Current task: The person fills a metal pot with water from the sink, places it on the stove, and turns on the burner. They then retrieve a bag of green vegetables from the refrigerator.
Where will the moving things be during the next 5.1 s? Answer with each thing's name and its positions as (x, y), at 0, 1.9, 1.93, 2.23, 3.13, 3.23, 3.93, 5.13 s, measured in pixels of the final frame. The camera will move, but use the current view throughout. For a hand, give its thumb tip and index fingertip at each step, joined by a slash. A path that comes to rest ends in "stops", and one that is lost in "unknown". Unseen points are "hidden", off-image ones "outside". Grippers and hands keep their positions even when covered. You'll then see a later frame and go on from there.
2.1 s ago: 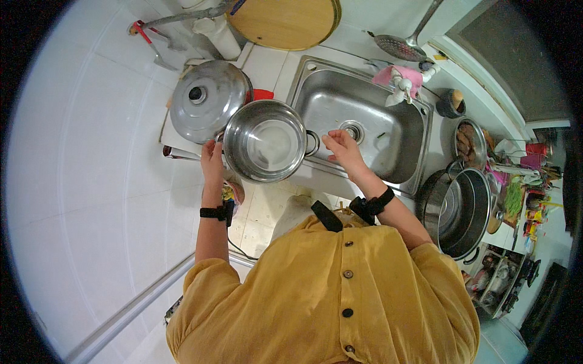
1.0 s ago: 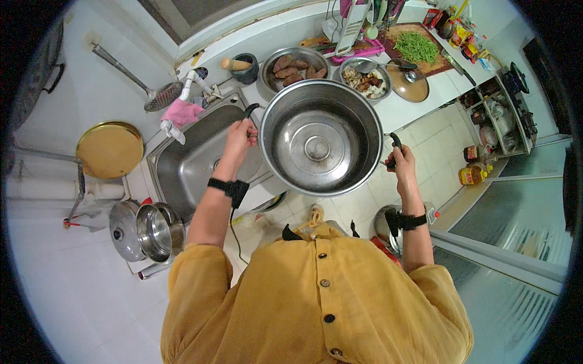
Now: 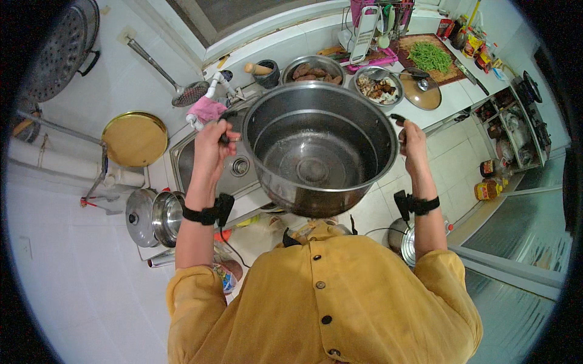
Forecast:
large steel pot with black handles: (320, 147) (279, 132) (277, 131) (263, 122) (299, 138) (304, 142) (314, 134) (322, 128)
left hand: (218, 120)/(226, 126) (264, 179)/(268, 181) (265, 179)/(269, 182) (275, 179)/(278, 181) (234, 156)/(243, 160) (232, 150)/(241, 154) (239, 137)/(249, 139) (163, 235)/(167, 233)
right hand: (403, 119)/(394, 123) (225, 55)/(223, 56) (216, 59)/(216, 60) (182, 81)/(187, 80) (360, 92)/(360, 91) (375, 120)/(375, 118) (380, 131)/(382, 124) (196, 194)/(200, 196)

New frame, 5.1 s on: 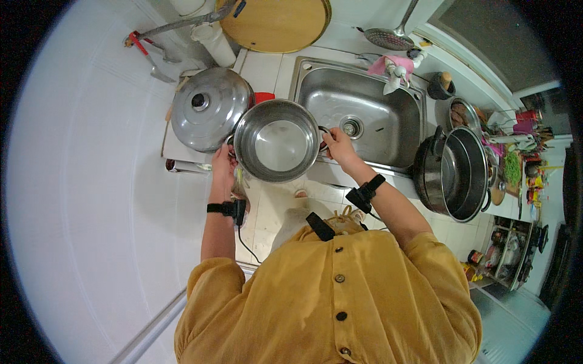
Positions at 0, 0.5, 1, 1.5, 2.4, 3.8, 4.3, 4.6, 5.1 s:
small shiny steel pot: (276, 141) (356, 142) (458, 174) (465, 177) (469, 167) (478, 166) (384, 135) (352, 124) (363, 116)
left hand: (223, 144)/(231, 144) (275, 90)/(284, 99) (443, 82)/(440, 95) (472, 95)/(468, 105) (492, 88)/(486, 104) (501, 93)/(494, 101) (324, 121)/(327, 113) (302, 131)/(308, 123) (330, 121)/(327, 119)
right hand: (324, 133)/(323, 137) (415, 170)/(402, 174) (473, 214)/(465, 213) (468, 210)/(464, 211) (459, 198)/(458, 200) (466, 198)/(461, 198) (436, 149)/(426, 147) (411, 118)/(410, 118) (396, 80)/(401, 71)

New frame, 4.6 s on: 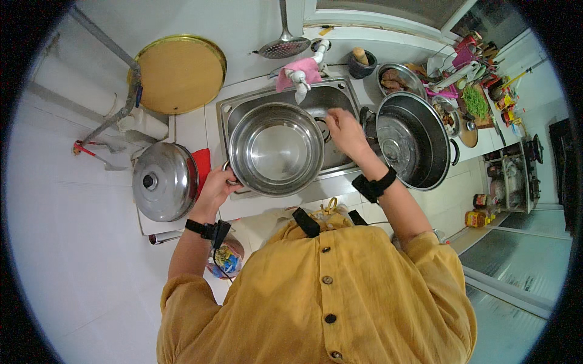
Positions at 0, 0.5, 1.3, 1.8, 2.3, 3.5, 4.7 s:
small shiny steel pot: (276, 149) (290, 134) (309, 121) (305, 122) (297, 123) (299, 121) (302, 123)
left hand: (235, 175)/(238, 165) (261, 152)/(259, 151) (277, 142)/(275, 141) (273, 147)/(270, 147) (264, 149)/(263, 146) (274, 150)/(273, 147) (275, 149)/(271, 145)
right hand: (328, 117)/(329, 116) (303, 85)/(306, 73) (308, 83)/(301, 71) (326, 80)/(332, 76) (331, 94)/(338, 93) (313, 85)/(312, 74) (318, 87)/(311, 77)

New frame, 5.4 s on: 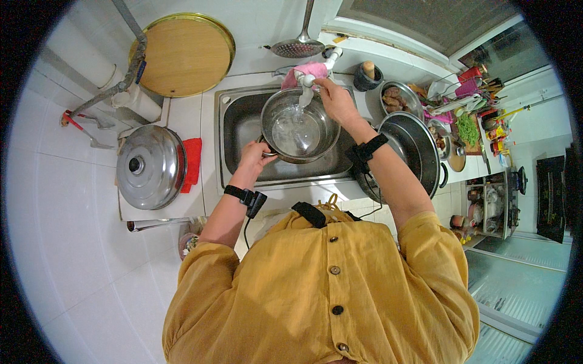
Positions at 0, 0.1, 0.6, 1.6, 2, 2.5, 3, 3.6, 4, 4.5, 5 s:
small shiny steel pot: (300, 126) (300, 126) (298, 129) (295, 129) (296, 127) (298, 129) (300, 129) (299, 130) (292, 138) (273, 154) (328, 151)
left hand: (269, 148)/(262, 140) (268, 148)/(260, 140) (264, 149)/(262, 144) (262, 150)/(262, 141) (264, 148)/(264, 140) (267, 149)/(266, 142) (268, 146)/(268, 140) (266, 147)/(268, 140) (256, 157)/(258, 147) (221, 167)/(230, 156) (270, 92)/(276, 94)
right hand: (320, 88)/(318, 83) (320, 89)/(318, 83) (339, 104)/(339, 105) (334, 104)/(336, 104) (318, 81)/(318, 80) (322, 89)/(312, 76) (320, 89)/(303, 82) (312, 86)/(299, 83) (320, 102)/(320, 88) (325, 133)/(324, 132) (387, 171)/(378, 169)

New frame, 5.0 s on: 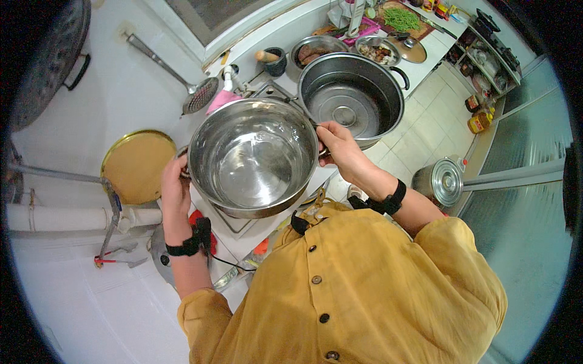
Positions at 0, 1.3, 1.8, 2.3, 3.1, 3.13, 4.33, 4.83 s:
small shiny steel pot: (253, 157) (311, 102) (312, 107) (265, 158) (264, 191) (264, 191) (254, 171) (258, 160)
left hand: (183, 156)/(191, 152) (261, 29)/(267, 38) (241, 54)/(249, 61) (194, 171)/(198, 166) (222, 206)/(225, 207) (222, 205)/(225, 206) (224, 219)/(229, 212) (271, 146)/(275, 143)
right hand: (318, 127)/(313, 131) (357, 124)/(355, 125) (361, 116)/(357, 120) (328, 149)/(320, 138) (307, 172)/(304, 170) (307, 171)/(304, 171) (272, 165)/(274, 164) (359, 118)/(349, 120)

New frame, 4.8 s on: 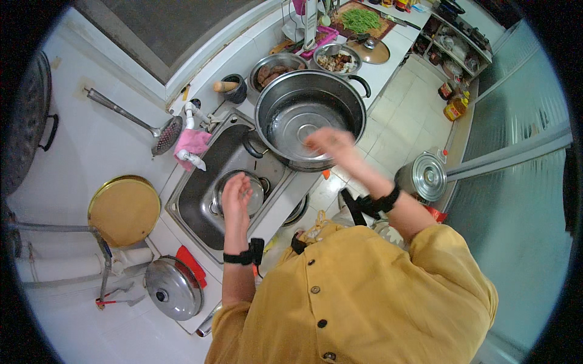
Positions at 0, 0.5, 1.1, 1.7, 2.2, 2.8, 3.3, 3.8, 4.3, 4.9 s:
large steel pot with black handles: (310, 120) (309, 121) (384, 94) (441, 91) (444, 103) (446, 92) (456, 62) (473, 44) (484, 30) (486, 25)
left hand: (236, 180)/(240, 176) (237, 145)/(244, 145) (303, 83)/(313, 88) (396, 59)/(398, 65) (407, 72)/(408, 77) (409, 59)/(410, 63) (425, 31)/(426, 35) (446, 18)/(448, 22) (466, 6)/(467, 8) (470, 4)/(470, 6)
right hand: (316, 140)/(308, 143) (361, 84)/(356, 91) (443, 83)/(436, 89) (479, 101)/(476, 104) (480, 114)/(478, 118) (481, 107)/(478, 110) (490, 82)/(488, 85) (500, 60)/(498, 63) (508, 47)/(506, 48) (505, 36)/(504, 38)

